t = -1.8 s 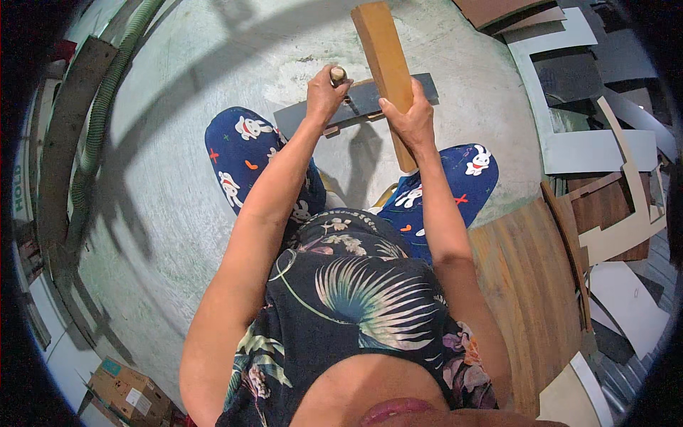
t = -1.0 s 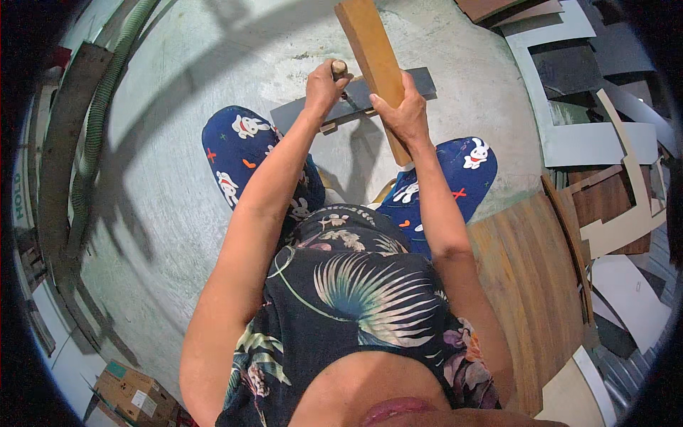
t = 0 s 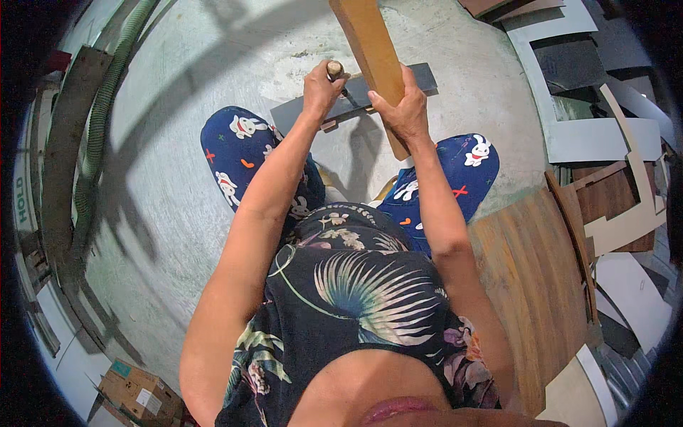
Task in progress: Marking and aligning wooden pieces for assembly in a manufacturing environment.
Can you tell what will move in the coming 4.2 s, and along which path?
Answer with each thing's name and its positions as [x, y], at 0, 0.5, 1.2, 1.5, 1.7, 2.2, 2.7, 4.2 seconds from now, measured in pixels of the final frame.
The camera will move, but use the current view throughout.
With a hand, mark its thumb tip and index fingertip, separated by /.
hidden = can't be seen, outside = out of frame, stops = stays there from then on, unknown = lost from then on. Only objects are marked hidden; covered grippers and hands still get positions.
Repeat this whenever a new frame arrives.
long light-brown wooden block: [382, 68] [381, 66] [361, 91] [390, 66] [390, 65] [382, 70] stops
right hand: [370, 94]/[393, 63] [368, 99]/[389, 66] [359, 111]/[371, 81] [376, 93]/[396, 66] [378, 92]/[399, 65] [371, 95]/[392, 64] stops

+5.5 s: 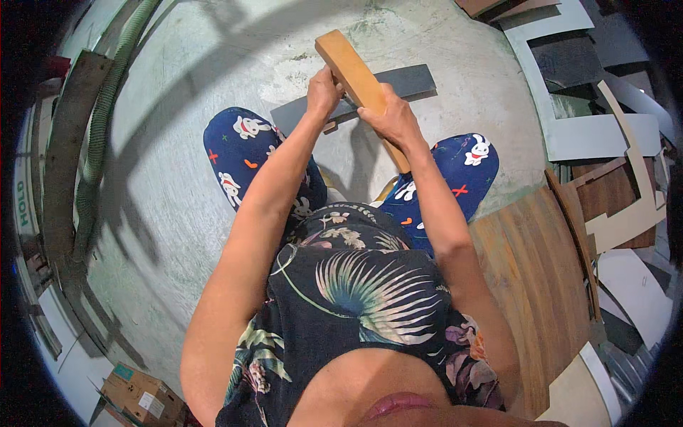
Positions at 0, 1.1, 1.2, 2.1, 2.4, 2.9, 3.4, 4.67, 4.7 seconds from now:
long light-brown wooden block: [367, 95] [380, 77] [380, 76] [369, 76] [363, 87] [354, 68] [352, 88] stops
right hand: [363, 111]/[377, 87] [368, 100]/[385, 71] [367, 98]/[385, 70] [363, 104]/[375, 76] [357, 105]/[369, 83] [347, 98]/[361, 68] [347, 107]/[359, 82] stops

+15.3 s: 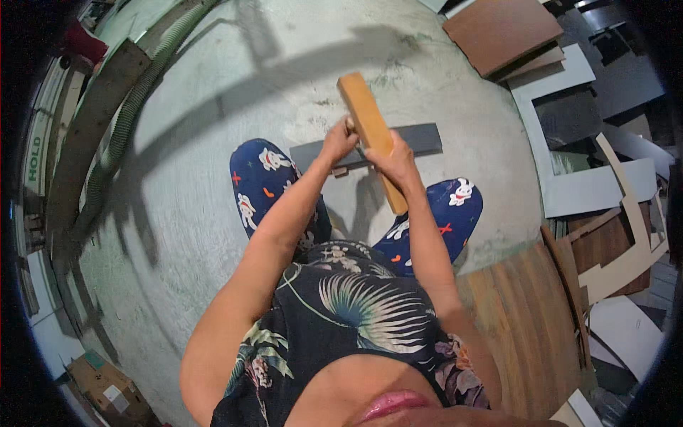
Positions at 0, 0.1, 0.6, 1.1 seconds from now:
long light-brown wooden block: [377, 137] [387, 135] [399, 127] [395, 128]
right hand: [369, 154]/[380, 137] [375, 148]/[387, 135] [385, 138]/[401, 127] [380, 140]/[397, 128]

